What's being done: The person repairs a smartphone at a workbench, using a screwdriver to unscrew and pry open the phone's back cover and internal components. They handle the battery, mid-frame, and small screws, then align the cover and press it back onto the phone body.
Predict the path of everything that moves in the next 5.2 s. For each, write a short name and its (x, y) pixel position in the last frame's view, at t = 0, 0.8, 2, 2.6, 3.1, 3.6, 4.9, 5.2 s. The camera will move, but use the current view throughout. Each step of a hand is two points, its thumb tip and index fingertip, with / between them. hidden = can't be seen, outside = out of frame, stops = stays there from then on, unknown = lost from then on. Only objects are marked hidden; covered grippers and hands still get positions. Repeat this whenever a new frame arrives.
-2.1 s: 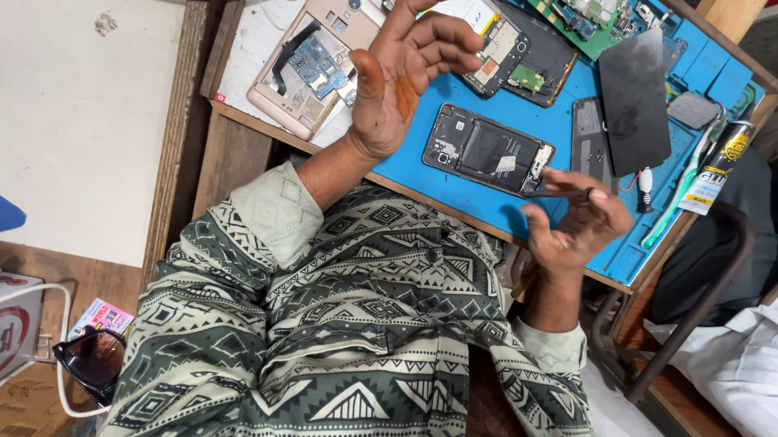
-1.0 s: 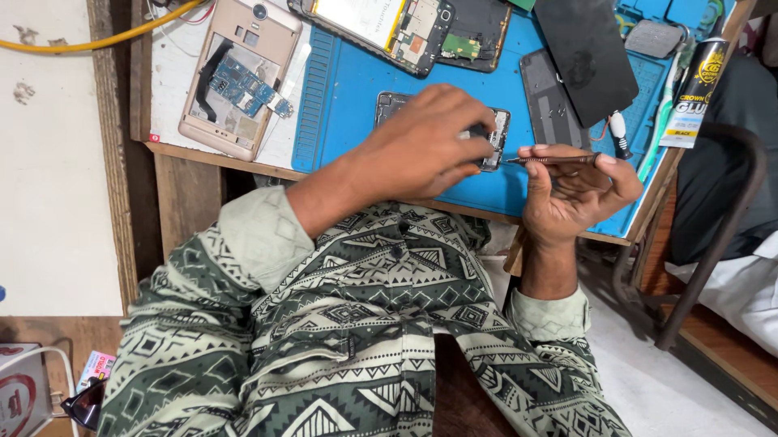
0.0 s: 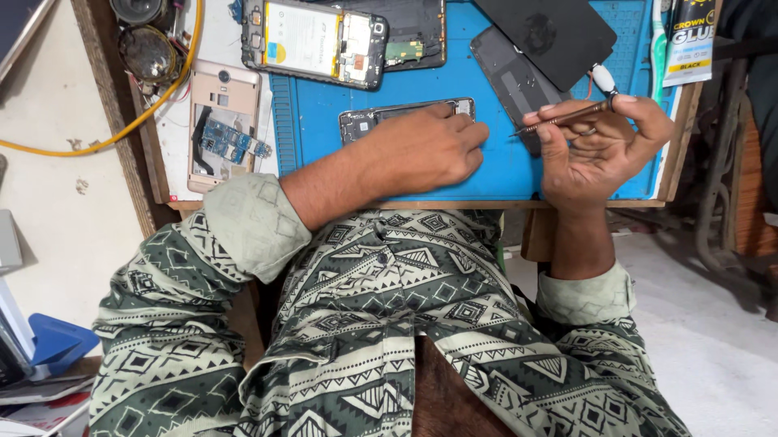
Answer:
opened black smartphone with exposed battery: (401, 125) (414, 142) (428, 111) (457, 63) (415, 66) (441, 119) (441, 131) (439, 132)
copper precision screwdriver: (564, 117) (520, 119) hidden (463, 218) stops
black motherboard cover with graphite flap: (356, 126) hidden hidden hidden (382, 7) (450, 68) (456, 89) (455, 91)
left hand: (460, 162)/(453, 156) (507, 72)/(504, 62) (368, 133)/(377, 113) (416, 80)/outside (365, 19)/outside (387, 66)/(472, 79) (417, 70)/(477, 86) (416, 71)/(478, 91)
right hand: (545, 121)/(617, 98) (513, 128)/(530, 109) (490, 107)/(495, 93) (499, 105)/(515, 93) (435, 173)/(454, 134) (429, 150)/(449, 98) (460, 136)/(490, 108) (496, 102)/(517, 88)

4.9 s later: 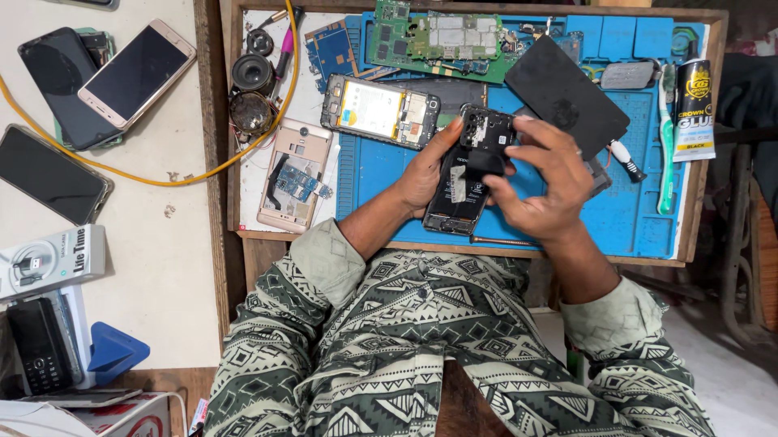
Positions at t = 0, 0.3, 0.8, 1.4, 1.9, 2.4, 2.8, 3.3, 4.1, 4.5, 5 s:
opened black smartphone with exposed battery: (468, 171) (467, 172) (463, 169) (460, 163) (464, 169) (461, 182) (462, 180) (460, 193) stops
copper precision screwdriver: (502, 240) (502, 240) (502, 240) (500, 255) (574, 96) (545, 114) (554, 119) (538, 128) (514, 131) stops
black motherboard cover with graphite flap: (485, 136) (483, 138) (475, 132) (476, 127) (483, 130) (477, 142) (480, 146) (478, 160) stops
left hand: (452, 120)/(501, 136) (452, 120)/(502, 139) (446, 120)/(500, 125) (449, 113)/(499, 116) (456, 111)/(502, 92) (452, 114)/(505, 112) (455, 120)/(506, 110) (453, 139)/(508, 128) (452, 134)/(505, 127) (456, 129)/(504, 138) (455, 126)/(508, 124)
right hand: (488, 174)/(515, 152) (520, 148)/(538, 137) (502, 222)/(520, 196) (507, 243)/(504, 230) (545, 94)/(627, 37) (527, 111)/(588, 71) (532, 114)/(606, 77) (525, 134)/(598, 108) (509, 138)/(558, 115) (505, 132)/(549, 105) (520, 124)/(562, 93)

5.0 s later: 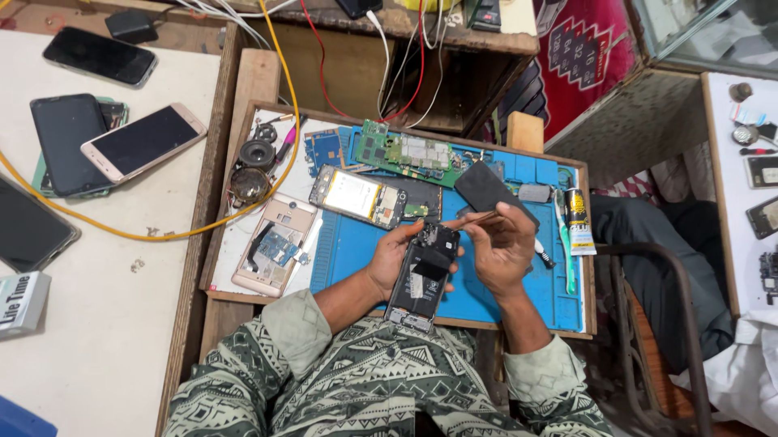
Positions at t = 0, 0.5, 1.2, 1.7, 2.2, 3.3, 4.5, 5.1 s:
opened black smartphone with exposed battery: (422, 278) (423, 277) (426, 276) (428, 276) (428, 274) (427, 266) stops
copper precision screwdriver: (474, 220) (472, 219) (471, 220) (482, 219) (483, 218) (484, 224) (520, 215) (509, 214)
black motherboard cover with graphite flap: (436, 249) (437, 247) (443, 248) (450, 249) (460, 248) (460, 243) (474, 232) (474, 232)
left hand: (419, 223)/(459, 225) (417, 223)/(457, 221) (422, 212)/(464, 217) (424, 218)/(459, 233) (441, 242)/(465, 220) (448, 242)/(453, 212) (412, 216)/(453, 218) (407, 213)/(450, 216)
right hand: (469, 225)/(499, 205) (464, 229)/(496, 204) (461, 230)/(493, 206) (471, 228)/(509, 205) (468, 227)/(512, 204) (460, 222)/(462, 222) (507, 211)/(506, 213) (514, 213)/(512, 208)

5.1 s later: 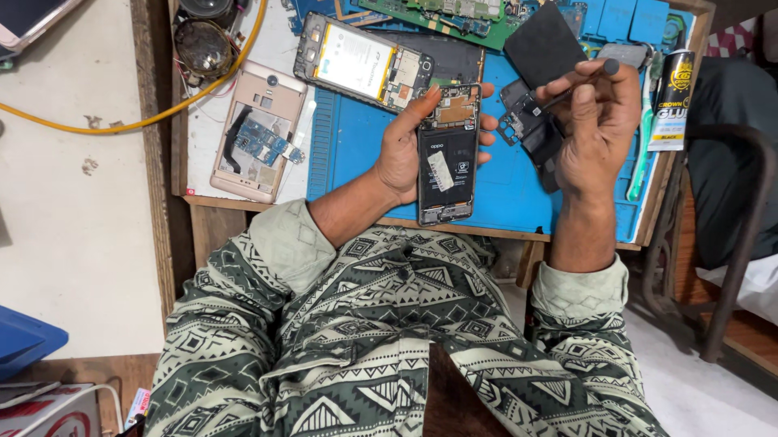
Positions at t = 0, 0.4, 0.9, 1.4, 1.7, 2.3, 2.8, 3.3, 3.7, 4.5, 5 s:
opened black smartphone with exposed battery: (447, 154) (450, 154) (450, 158) (452, 158) (452, 161) (438, 141) (431, 103) (422, 97) (425, 102) (443, 110) (461, 103)
copper precision screwdriver: (576, 87) (593, 85) (497, 129) (487, 147) (500, 130) (538, 127) (511, 123) (517, 153) (495, 169) (476, 176) (465, 170)
left hand: (430, 86)/(489, 89) (424, 85)/(492, 91) (426, 84)/(496, 104) (426, 83)/(499, 98) (428, 94)/(494, 100) (385, 68)/(478, 81) (367, 60)/(461, 41) (349, 66)/(450, 42) (358, 71)/(451, 43) (395, 87)/(473, 58) (419, 106)/(492, 121)
right hand: (586, 86)/(583, 77) (617, 80)/(613, 73) (484, 133)/(489, 129) (494, 134)/(479, 124) (494, 133)/(487, 130) (499, 129)/(508, 115) (475, 146)/(494, 123) (489, 159)/(499, 143) (459, 172)/(482, 148) (461, 167)/(468, 154) (470, 170)/(468, 156)

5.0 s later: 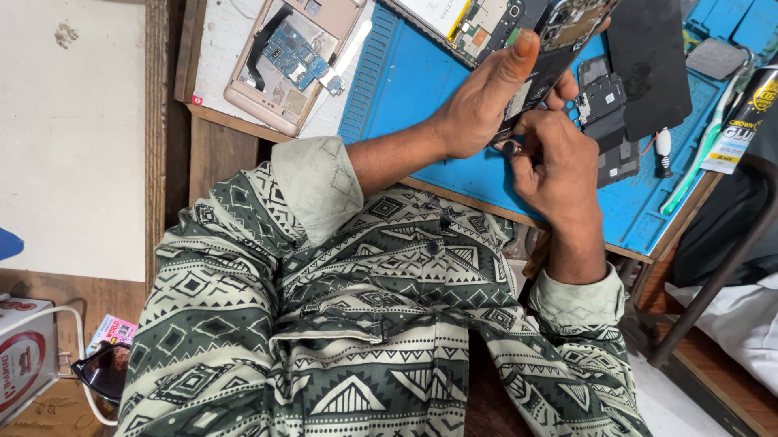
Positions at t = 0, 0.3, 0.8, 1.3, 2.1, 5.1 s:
opened black smartphone with exposed battery: (547, 67) (548, 67) (545, 61) (504, 44) (521, 65) hidden
copper precision screwdriver: (513, 144) (514, 148) (529, 150) hidden hidden (526, 136)
left hand: (509, 58)/(565, 96) (518, 61)/(567, 93) (511, 50)/(558, 77) outside (502, 29)/(566, 22) unknown
right hand: (516, 144)/(522, 129) (509, 137)/(524, 129) (520, 139)/(524, 125) (504, 125)/(520, 103) (513, 122)/(516, 111) (566, 143)/(599, 126)

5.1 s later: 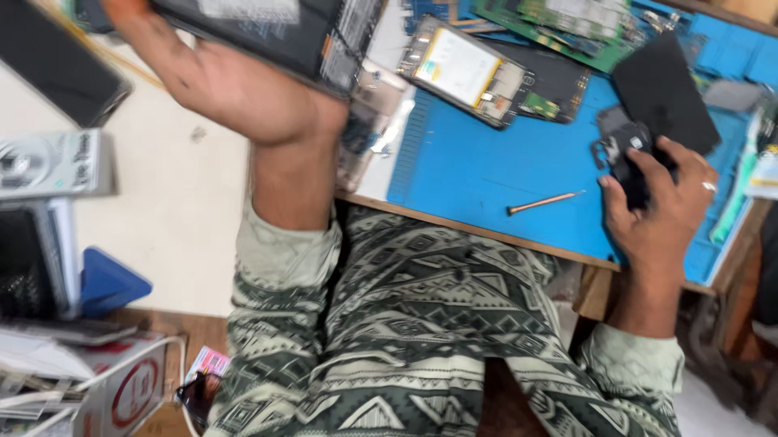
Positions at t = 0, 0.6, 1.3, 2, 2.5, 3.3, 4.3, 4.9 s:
opened black smartphone with exposed battery: hidden (536, 218) (488, 175) (457, 162) (492, 172) (486, 165) (549, 64) (540, 63)
black motherboard cover with graphite flap: (627, 158) (648, 164) (640, 176) (635, 193) (635, 193) (635, 193) (635, 193) hidden
black phone back cover: (664, 95) (664, 95) (616, 123) (608, 140) stops
right hand: (604, 182)/(635, 165) (621, 180)/(653, 174) (590, 192)/(639, 143) (672, 156)/(677, 143) (669, 100)/(663, 91) (670, 89)/(685, 75) (727, 63)/(747, 29) (621, 137)/(616, 127)

